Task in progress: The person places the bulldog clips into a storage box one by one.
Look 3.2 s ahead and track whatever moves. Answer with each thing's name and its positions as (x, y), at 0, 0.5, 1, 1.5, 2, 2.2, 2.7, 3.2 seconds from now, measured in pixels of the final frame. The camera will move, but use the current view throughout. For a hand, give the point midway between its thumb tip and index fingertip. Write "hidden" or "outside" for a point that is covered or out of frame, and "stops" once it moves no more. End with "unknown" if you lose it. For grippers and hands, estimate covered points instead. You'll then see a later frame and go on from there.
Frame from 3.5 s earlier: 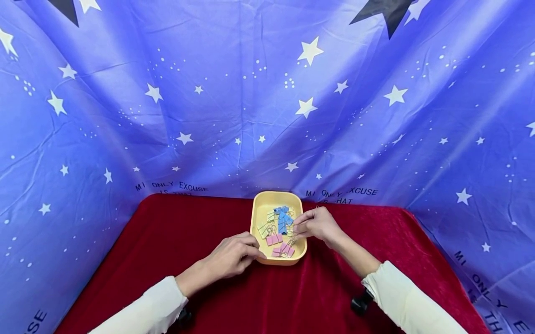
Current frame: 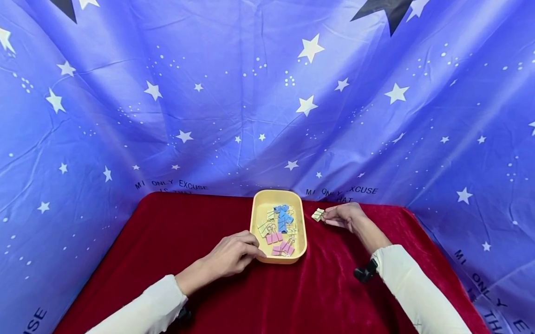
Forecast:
yellow bulldog clip: (318, 214) (318, 209) (303, 208) (285, 221) (272, 230) (269, 235) (267, 248) (267, 248)
right hand: (331, 215) (333, 208) (318, 205) (299, 216) (285, 225) (282, 229) (281, 234) unknown

